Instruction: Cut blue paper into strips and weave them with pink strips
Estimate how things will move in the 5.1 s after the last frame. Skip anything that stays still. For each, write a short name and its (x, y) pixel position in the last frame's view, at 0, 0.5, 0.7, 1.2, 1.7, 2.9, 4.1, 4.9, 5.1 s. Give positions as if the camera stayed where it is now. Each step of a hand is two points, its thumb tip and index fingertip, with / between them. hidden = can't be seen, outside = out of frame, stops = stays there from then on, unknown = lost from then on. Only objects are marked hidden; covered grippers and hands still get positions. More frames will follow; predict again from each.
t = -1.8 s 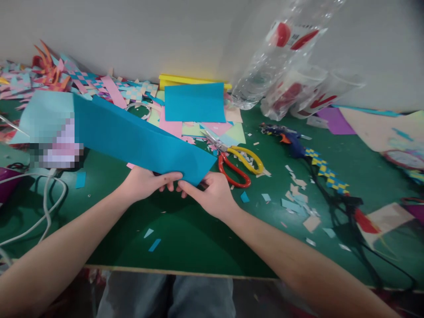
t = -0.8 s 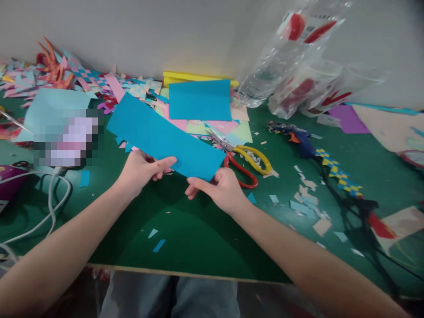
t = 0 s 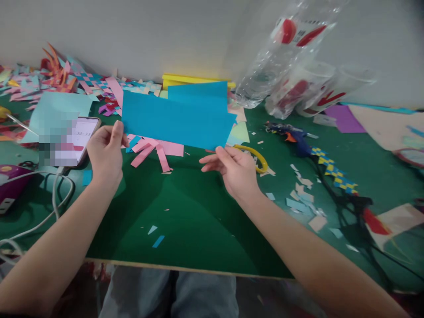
blue paper strip: (176, 121) (170, 160) (166, 160) (154, 169) (151, 167) (150, 167) (147, 166) (146, 169) (146, 170)
red and yellow scissors: (250, 156) (230, 154) (232, 154) (230, 154) (239, 146) (228, 171) (231, 168) (223, 177) (222, 178)
left hand: (117, 121)/(121, 134) (175, 168)/(182, 156) (179, 183)/(185, 165) (177, 183)/(181, 164) (174, 178)/(176, 154) (165, 165)/(179, 159) (173, 173)/(183, 150) (173, 170)/(185, 151) (175, 169)/(186, 162)
right hand: (213, 147)/(207, 156) (224, 145)/(232, 147) (228, 151)/(245, 146) (226, 160)/(239, 158) (229, 153)/(242, 148) (223, 187)/(223, 164) (227, 183)/(229, 161) (223, 189)/(218, 167) (226, 189)/(219, 169)

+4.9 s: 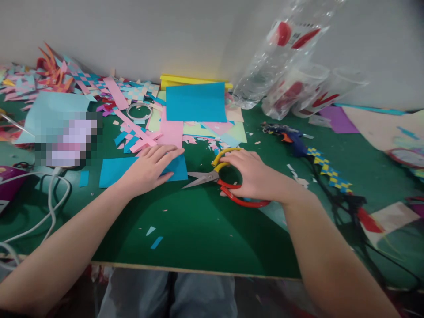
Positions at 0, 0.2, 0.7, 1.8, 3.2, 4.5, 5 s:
blue paper strip: (144, 170) (144, 170) (144, 169) (156, 170) (169, 168) (175, 165) (179, 165)
left hand: (171, 170)/(183, 152) (173, 170)/(184, 163) (161, 170)/(185, 172) (173, 173)/(183, 168) (171, 175)/(183, 171) (170, 167)/(180, 166) (164, 171)/(187, 163)

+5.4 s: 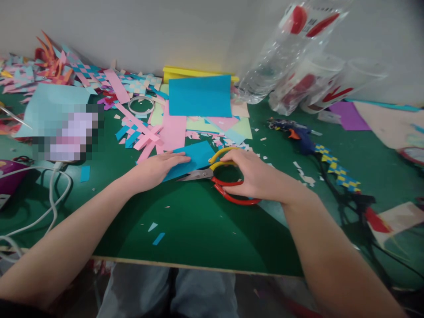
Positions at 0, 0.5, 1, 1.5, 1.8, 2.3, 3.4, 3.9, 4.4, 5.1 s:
blue paper strip: (180, 161) (182, 161) (185, 157) (185, 157) (187, 158) (191, 154) stops
left hand: (169, 166)/(188, 161) (173, 163)/(185, 161) (165, 165)/(187, 157) (168, 164)/(187, 158) (171, 158)/(183, 152) (170, 161)/(184, 162) (172, 163)/(181, 160) stops
right hand: (221, 187)/(219, 167) (223, 185)/(218, 169) (221, 184)/(221, 166) (217, 189)/(214, 171) (220, 187)/(219, 169) (217, 187)/(216, 169) (223, 184)/(220, 165) (222, 179)/(216, 163) (222, 177)/(215, 163) (226, 174)/(219, 163)

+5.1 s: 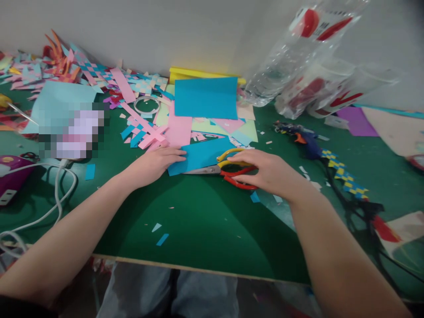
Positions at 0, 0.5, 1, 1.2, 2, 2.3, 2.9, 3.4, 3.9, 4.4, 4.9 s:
blue paper strip: (199, 155) (201, 155) (203, 154) (206, 151) (187, 121) (165, 143) (160, 145) (157, 150) (157, 151) (154, 154) (153, 157)
red and yellow scissors: (224, 169) (227, 173) (271, 130) (290, 124) (299, 120) (292, 122) (237, 161) (239, 170) (231, 169) (223, 171) (220, 176)
left hand: (169, 162)/(185, 162) (170, 161)/(184, 161) (177, 169)/(181, 165) (172, 153)/(175, 156) (178, 165)/(189, 129) (182, 171)/(198, 148) (173, 161)/(169, 143) (173, 161)/(165, 146) (174, 161)/(165, 146) (177, 158)/(182, 153) (170, 164)/(191, 160)
right hand: (231, 176)/(224, 164) (231, 183)/(228, 167) (256, 148)/(275, 127) (265, 140)/(297, 123) (270, 135)/(300, 124) (268, 134)/(295, 124) (236, 172)/(239, 156) (240, 182)/(239, 166) (233, 180)/(230, 163) (227, 182)/(221, 163) (226, 187)/(216, 171)

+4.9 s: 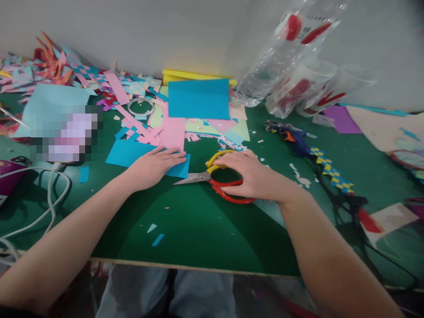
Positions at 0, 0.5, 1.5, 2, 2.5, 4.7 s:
blue paper strip: (148, 158) (145, 157) (145, 156) (143, 151) (151, 151) (231, 138)
red and yellow scissors: (213, 176) (214, 172) (239, 145) (233, 147) (237, 164) (237, 164)
left hand: (165, 165)/(186, 160) (167, 162)/(183, 154) (172, 172)/(176, 153) (168, 157)/(167, 161) (176, 165)/(178, 169) (164, 150)/(171, 154)
right hand: (220, 186)/(210, 170) (219, 183)/(212, 166) (233, 155)/(244, 140) (233, 153)/(237, 140) (203, 172)/(201, 152) (267, 135)/(259, 140)

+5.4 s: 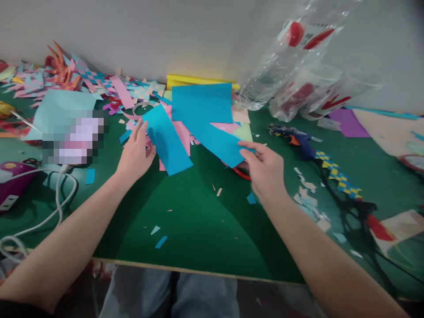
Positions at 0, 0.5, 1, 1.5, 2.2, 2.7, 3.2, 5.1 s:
blue paper strip: (217, 141) (227, 138) (229, 136) (232, 135) (213, 143) (227, 112) (171, 136) (203, 163)
blue paper strip: (167, 140) (176, 153) (188, 143) (174, 132) (173, 126) stops
left hand: (153, 146)/(152, 123) (178, 169)/(177, 169) (180, 172)/(181, 153) (174, 159)/(169, 140) (183, 168)/(182, 164) (181, 167)/(180, 170) (184, 174)/(186, 162) (183, 184)/(188, 184)
right hand: (239, 149)/(238, 143) (247, 145)/(246, 139) unknown

